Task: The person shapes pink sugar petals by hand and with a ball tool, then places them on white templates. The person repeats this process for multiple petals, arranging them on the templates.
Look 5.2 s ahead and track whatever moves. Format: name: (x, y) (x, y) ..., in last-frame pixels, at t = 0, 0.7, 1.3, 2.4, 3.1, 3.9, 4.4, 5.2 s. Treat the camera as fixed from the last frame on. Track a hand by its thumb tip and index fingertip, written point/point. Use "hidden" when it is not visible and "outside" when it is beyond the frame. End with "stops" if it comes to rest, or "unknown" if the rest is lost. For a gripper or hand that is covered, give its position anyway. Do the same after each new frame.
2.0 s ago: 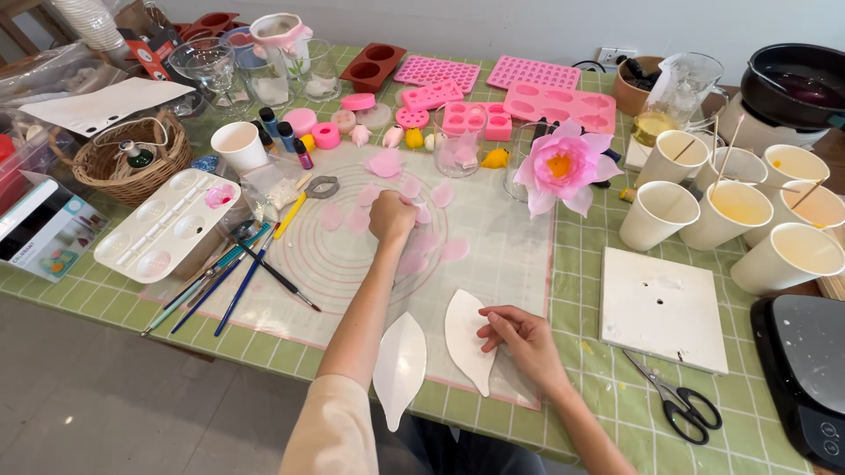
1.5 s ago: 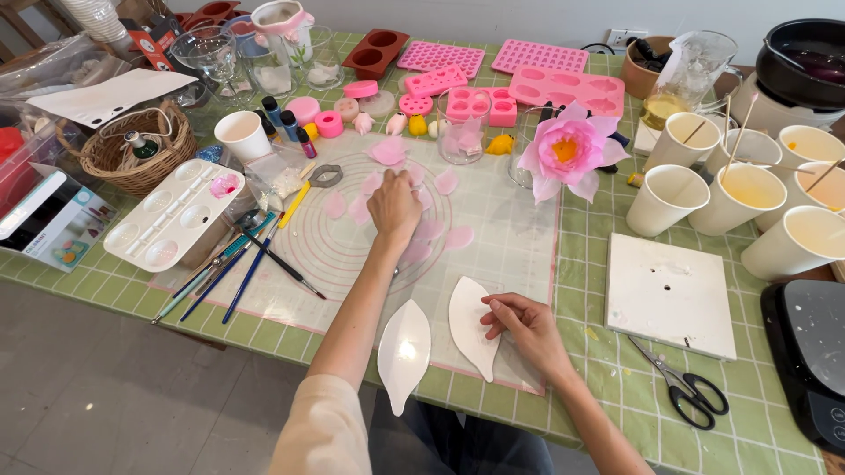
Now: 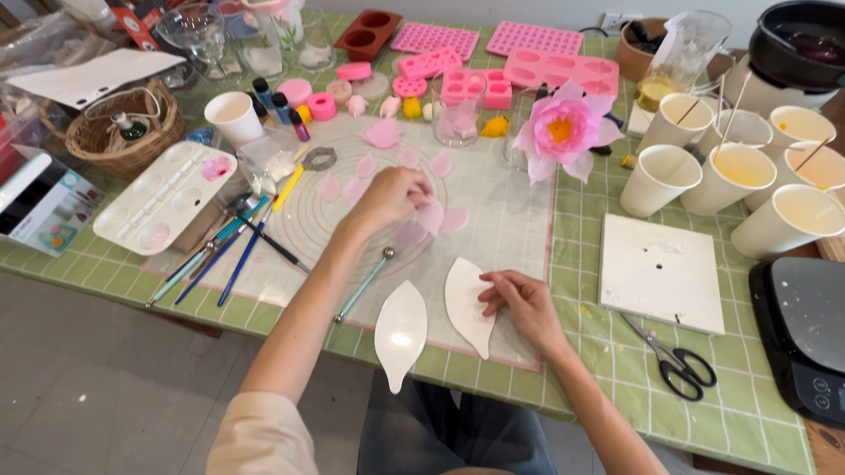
pink sugar petal: (429, 215) (475, 306) (476, 310) (469, 327) hidden hidden hidden hidden
white leaf-shaped template (veiner top half): (401, 332) (401, 332) (401, 332) (416, 335) (482, 297) (477, 298) stops
white leaf-shaped template (veiner base half): (470, 305) (470, 305) (470, 305) (470, 305) (470, 305) (470, 305) (473, 313) (479, 325)
left hand: (427, 202)/(427, 196) (469, 337)/(476, 318) (484, 345)/(483, 328) (412, 331)/(396, 304) (467, 285)/(451, 268) (460, 292)/(451, 279) (467, 339)/(470, 334) (471, 339)/(471, 320)
right hand: (499, 278)/(483, 281) (500, 320)/(492, 303) (492, 329)/(487, 303) (455, 336)/(456, 317) (502, 292)/(508, 270) (488, 286)/(495, 274) (500, 336)/(489, 324) (499, 335)/(491, 315)

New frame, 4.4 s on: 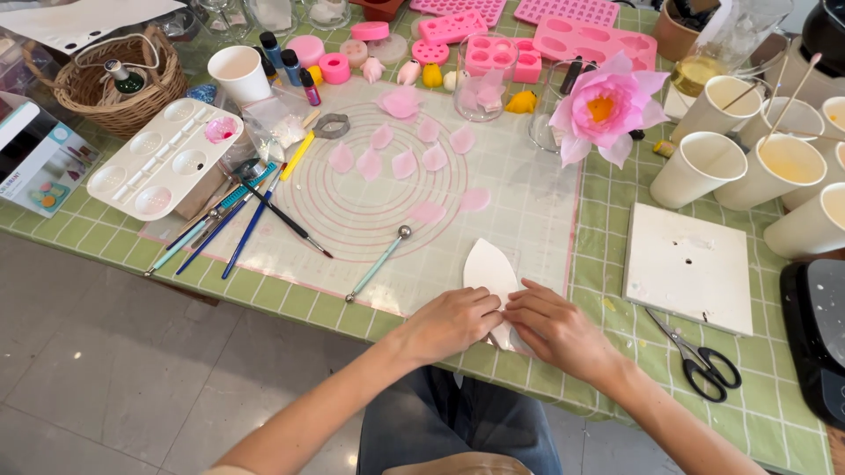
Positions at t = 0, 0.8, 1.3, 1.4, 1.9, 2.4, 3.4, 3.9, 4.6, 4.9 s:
left hand: (484, 329)/(487, 324) (489, 330)/(491, 310) (493, 316)/(488, 310) (492, 316)/(491, 303) (497, 316)/(493, 310) (505, 317)/(505, 308) (490, 312)/(484, 304) (485, 306)/(483, 296) stops
right hand: (518, 328)/(508, 314) (517, 326)/(510, 305) (516, 320)/(512, 302) (515, 317)/(512, 299) (514, 319)/(510, 298) (521, 315)/(518, 301) (518, 311)/(510, 296) (519, 306)/(510, 290) (520, 300)/(511, 284) (517, 310)/(510, 284)

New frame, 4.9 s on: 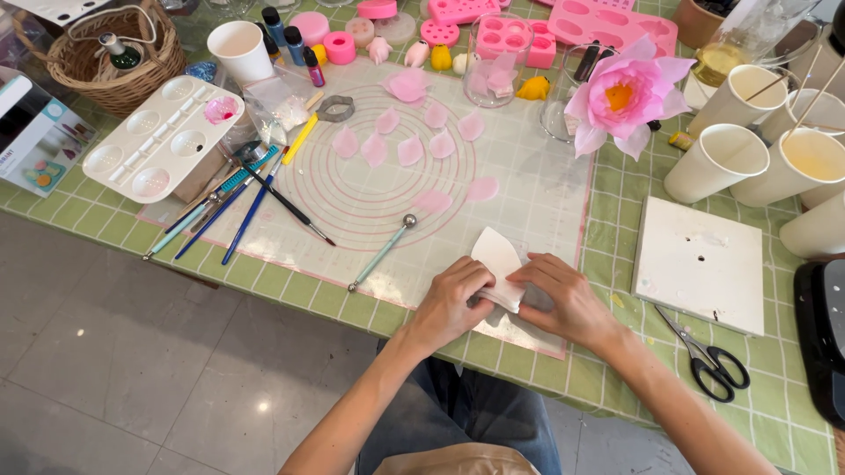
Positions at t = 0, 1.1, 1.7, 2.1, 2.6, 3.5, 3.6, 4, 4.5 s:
white leaf-shaped template (veiner base half): (503, 302) (506, 295) (501, 289) (503, 287) (497, 282) (501, 287) (502, 286) (501, 288) (502, 293)
left hand: (488, 299)/(487, 287) (489, 296)/(493, 273) (480, 283)/(486, 278) (488, 287)/(490, 272) (490, 283)/(485, 268) (497, 282)/(489, 271) (499, 282)/(491, 271) (490, 285)/(487, 271) (480, 282)/(481, 282)
right hand: (521, 307)/(514, 280) (524, 293)/(514, 271) (508, 295)/(502, 271) (509, 292)/(500, 265) (519, 288)/(498, 266) (516, 285)/(501, 264) (515, 286)/(501, 265) (522, 283)/(502, 263) (516, 290)/(501, 268)

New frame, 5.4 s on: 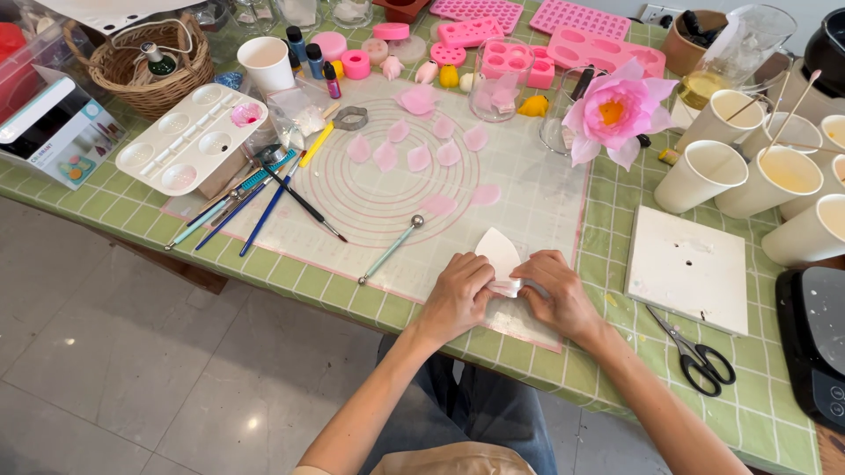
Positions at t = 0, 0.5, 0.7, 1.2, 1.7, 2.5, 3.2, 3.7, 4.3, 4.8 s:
pink sugar petal: hidden hidden hidden hidden hidden (510, 291) (510, 291) (494, 285) (544, 264) (549, 285)
white leaf-shaped template (veiner top half): (502, 274) (505, 272) (506, 269) (499, 266) (499, 267) (500, 265) (438, 274) stops
left hand: (489, 285)/(484, 287) (498, 293)/(487, 290) (513, 311)/(502, 280) (496, 290)/(504, 282) (498, 289)/(494, 287) (492, 288)/(498, 285) (469, 320)/(466, 300) (488, 282)/(488, 278) (536, 288)/(537, 272) (398, 260)/(395, 254)
right hand: (523, 290)/(517, 279) (523, 295)/(517, 281) (522, 294)/(518, 279) (514, 299)/(508, 269) (512, 286)/(512, 271) (522, 311)/(507, 314) (520, 313)/(513, 306) (518, 323)/(509, 318) (603, 247)/(527, 227) (561, 252)/(522, 228)

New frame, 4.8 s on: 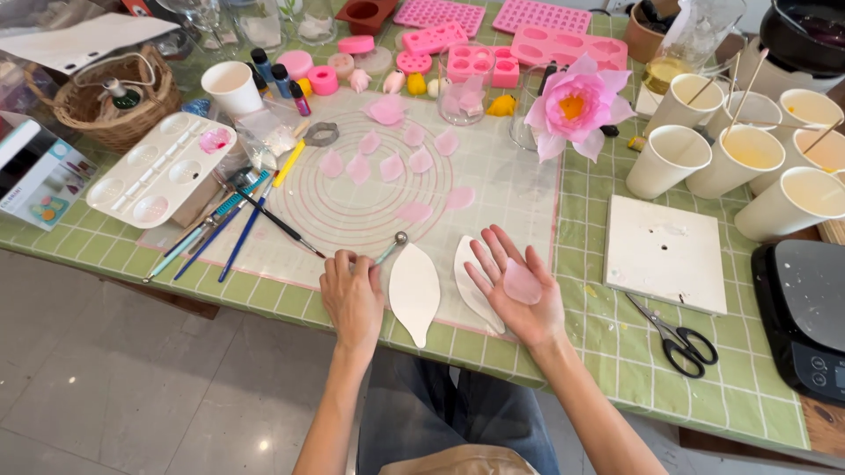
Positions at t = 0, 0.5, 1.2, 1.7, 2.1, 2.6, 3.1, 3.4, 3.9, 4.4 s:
teal ball tool with metal ends: (376, 261) (488, 294) (485, 299) (483, 301) (474, 295) (470, 293) (471, 298) (477, 291) (481, 292) (489, 301)
left hand: (375, 270)/(371, 265) (487, 300)/(476, 296) (491, 298)/(482, 303) (490, 307)/(472, 307) (485, 296)/(461, 306) (477, 293)/(457, 310) (481, 297)/(457, 304) (482, 298)/(465, 295) (487, 293)/(468, 303) (493, 308)/(483, 305)
right hand: (532, 248)/(494, 228) (572, 242)/(485, 232) (568, 248)/(501, 250) (560, 245)/(500, 240) (554, 246)/(504, 246) (556, 246)/(497, 244) (557, 247)/(507, 247) (560, 244)/(500, 240) (556, 247)/(503, 246) (562, 245)/(498, 239)

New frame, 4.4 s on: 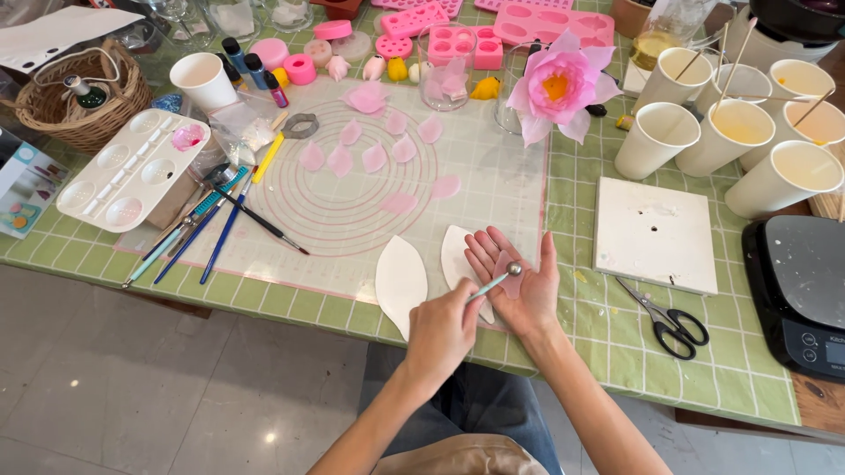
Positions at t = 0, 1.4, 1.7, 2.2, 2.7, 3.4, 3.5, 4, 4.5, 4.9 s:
teal ball tool with metal ends: (479, 293) (497, 313) (491, 313) (493, 325) (482, 308) (477, 310) (471, 306) (474, 302) (466, 299) (387, 248)
left hand: (483, 300)/(474, 298) (493, 327)/(490, 322) (491, 323)/(484, 318) (489, 336)/(488, 330) (478, 316)/(482, 322) (472, 315)/(469, 308) (468, 314)/(468, 305) (466, 303)/(467, 304) (461, 297)/(452, 312) (386, 252)/(384, 255)
right hand: (552, 233)/(487, 228) (562, 232)/(495, 218) (563, 231)/(491, 220) (552, 236)/(495, 223) (537, 228)/(489, 222) (532, 232)/(507, 221) (528, 234)/(504, 223) (532, 231)/(506, 220) (532, 235)/(504, 225) (539, 227)/(501, 217)

